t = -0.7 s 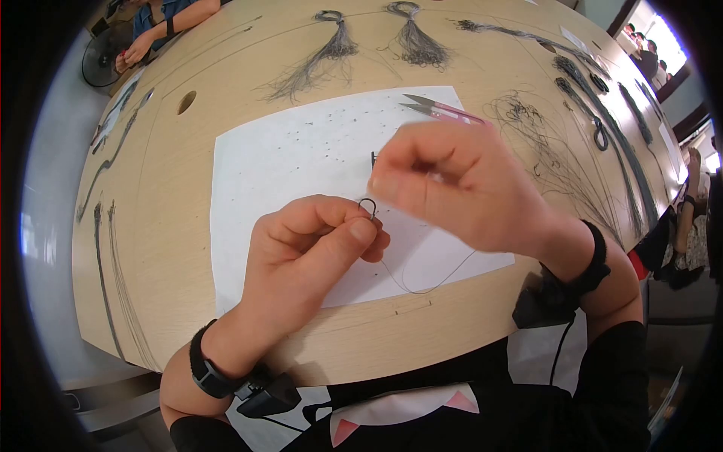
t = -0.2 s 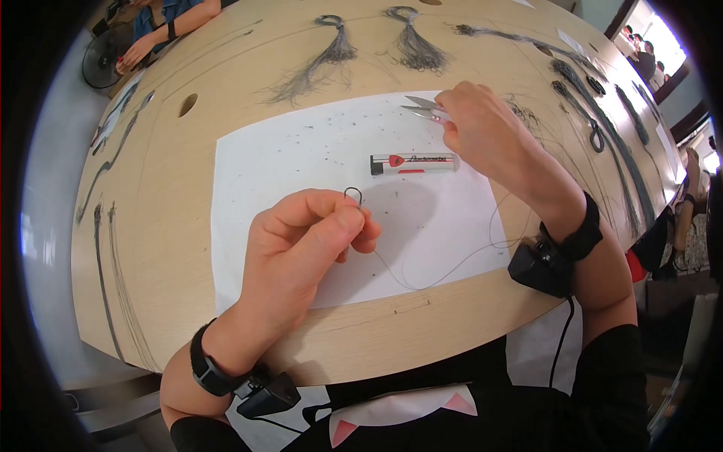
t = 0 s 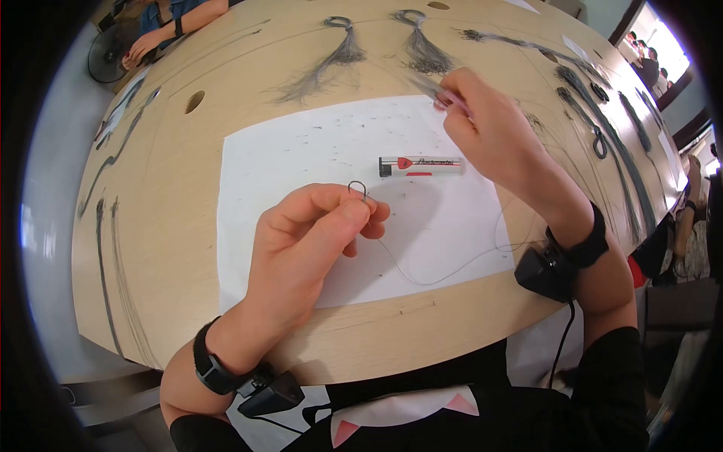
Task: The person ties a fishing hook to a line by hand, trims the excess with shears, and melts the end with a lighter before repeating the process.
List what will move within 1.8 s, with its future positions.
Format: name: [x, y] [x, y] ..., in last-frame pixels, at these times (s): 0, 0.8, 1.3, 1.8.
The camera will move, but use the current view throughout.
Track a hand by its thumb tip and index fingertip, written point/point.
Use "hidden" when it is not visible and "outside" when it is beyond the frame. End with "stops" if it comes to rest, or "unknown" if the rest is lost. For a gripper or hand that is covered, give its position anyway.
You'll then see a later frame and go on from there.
black fishing hook: [358, 188] [342, 178] stops
pink-handled thread shears: [448, 97] [388, 187] stops
thin gray fishing line: [429, 284] [415, 269] stops
left hand: [350, 205]/[364, 209] [333, 198]/[346, 191] stops
right hand: [452, 110]/[450, 102] [386, 216]/[401, 202] [388, 214]/[402, 208] [387, 213]/[403, 211]

